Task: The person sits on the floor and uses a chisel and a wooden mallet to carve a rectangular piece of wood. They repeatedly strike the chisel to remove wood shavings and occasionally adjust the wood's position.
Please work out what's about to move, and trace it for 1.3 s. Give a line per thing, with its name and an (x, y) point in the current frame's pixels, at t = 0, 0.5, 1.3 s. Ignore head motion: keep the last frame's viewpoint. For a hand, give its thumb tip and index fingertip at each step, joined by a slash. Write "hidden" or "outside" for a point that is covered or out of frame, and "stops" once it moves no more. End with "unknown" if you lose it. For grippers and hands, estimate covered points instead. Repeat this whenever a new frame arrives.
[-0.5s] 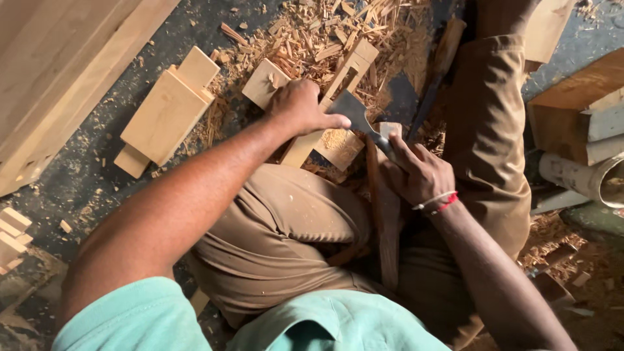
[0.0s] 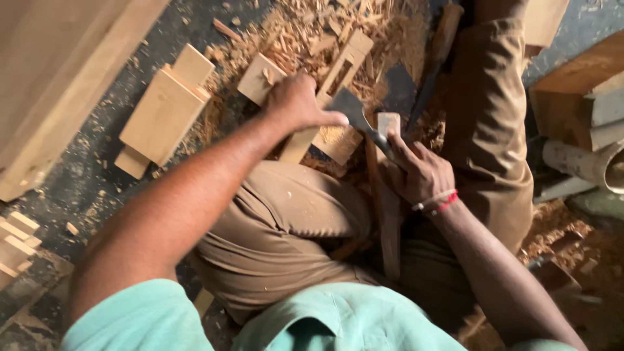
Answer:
wide-bladed metal chisel: (364, 125) (359, 117) (374, 87)
left hand: (343, 127)/(307, 101) (346, 124)/(313, 108) (327, 108)/(309, 109)
right hand: (385, 164)/(392, 128) (387, 159)/(391, 126) (393, 134)/(402, 101)

